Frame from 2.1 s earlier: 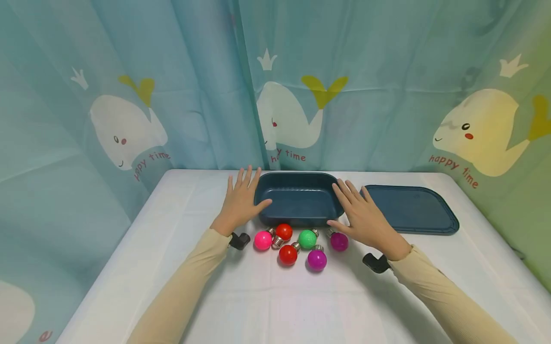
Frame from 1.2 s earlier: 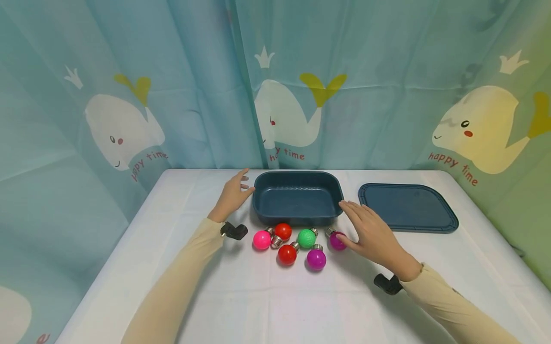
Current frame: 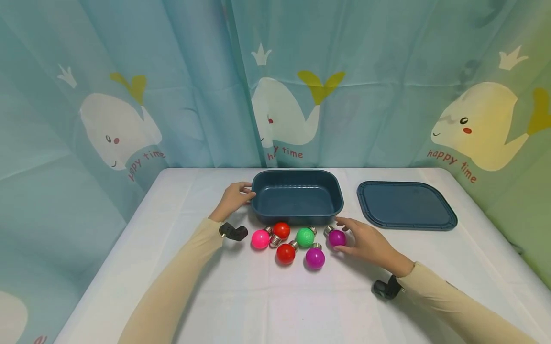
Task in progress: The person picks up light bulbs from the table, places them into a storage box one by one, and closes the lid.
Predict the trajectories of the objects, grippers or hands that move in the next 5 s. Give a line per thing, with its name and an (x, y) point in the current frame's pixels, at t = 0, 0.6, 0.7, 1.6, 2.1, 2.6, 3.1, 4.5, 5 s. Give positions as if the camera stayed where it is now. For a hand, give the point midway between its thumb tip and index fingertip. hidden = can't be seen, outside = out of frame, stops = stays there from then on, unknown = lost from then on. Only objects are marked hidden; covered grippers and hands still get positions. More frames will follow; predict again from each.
purple light bulb: (336, 238) (338, 236) (339, 235) (340, 233) (340, 232) (342, 231) (343, 231) (349, 220) (350, 213)
right hand: (336, 235) (336, 237) (338, 237) (338, 236) (339, 235) (342, 234) (343, 234) (350, 223) (351, 216)

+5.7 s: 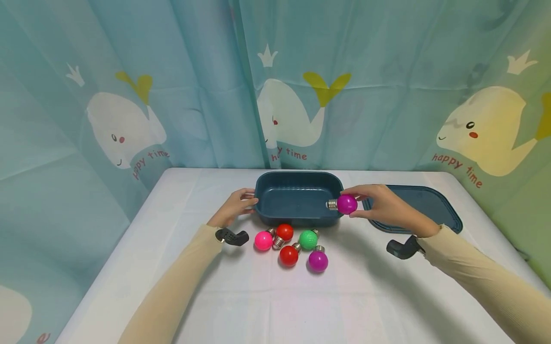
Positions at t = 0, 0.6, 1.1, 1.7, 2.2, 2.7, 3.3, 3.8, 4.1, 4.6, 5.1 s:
purple light bulb: (345, 204) (320, 192) (299, 177) (284, 175) (279, 178) (277, 185) stops
right hand: (345, 207) (321, 193) (300, 179) (284, 176) (279, 179) (278, 185) (276, 190) (276, 190) (276, 191) (277, 189) (281, 184)

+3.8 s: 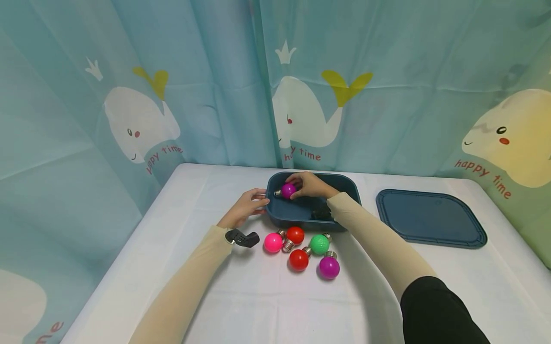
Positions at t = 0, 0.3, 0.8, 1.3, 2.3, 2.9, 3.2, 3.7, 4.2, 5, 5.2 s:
right hand: (288, 191) (289, 192) (290, 190) (293, 185) (312, 188) (329, 220) (335, 240) (334, 260) (331, 266) (336, 268) (339, 269)

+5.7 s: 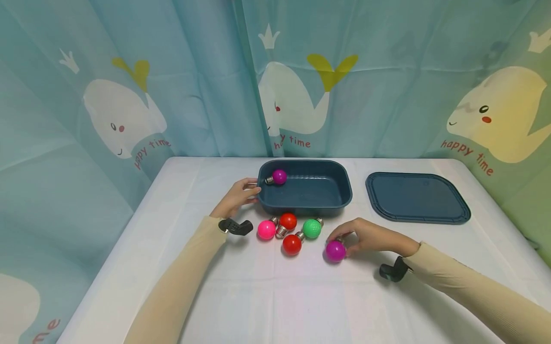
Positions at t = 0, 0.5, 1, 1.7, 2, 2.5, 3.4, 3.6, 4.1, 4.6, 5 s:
purple light bulb: (336, 249) (334, 248) (331, 243) (331, 243) (332, 242) (336, 231) (328, 188) (323, 179) (309, 168) (302, 166) (300, 170)
right hand: (337, 251) (334, 248) (333, 244) (336, 242) (337, 239) (340, 230) (333, 185) (327, 177) (312, 165) (306, 163) (305, 168)

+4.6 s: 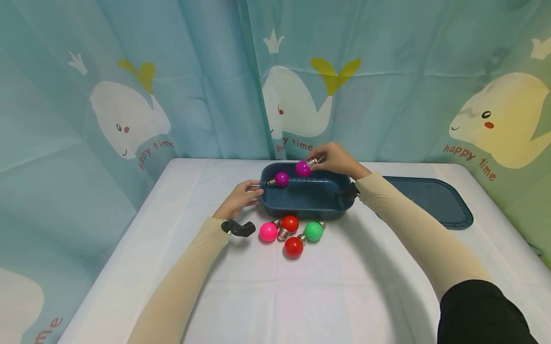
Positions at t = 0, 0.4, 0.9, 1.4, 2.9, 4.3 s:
purple light bulb: (305, 168) (303, 172) (302, 176) (302, 175) (297, 180) (298, 180)
right hand: (308, 165) (307, 170) (305, 174) (305, 172) (303, 181) (307, 180)

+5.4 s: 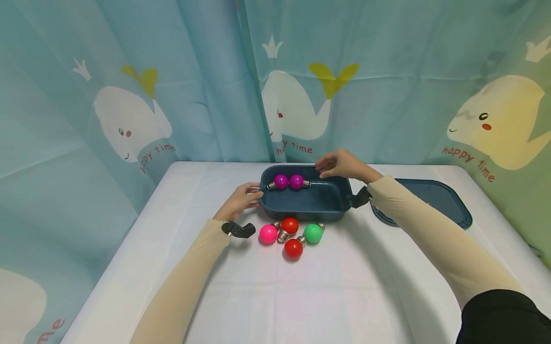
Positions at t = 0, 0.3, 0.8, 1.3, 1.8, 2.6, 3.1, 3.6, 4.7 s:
right hand: (318, 173) (321, 177) (324, 195) (327, 213) (328, 225) (323, 230) (320, 233) stops

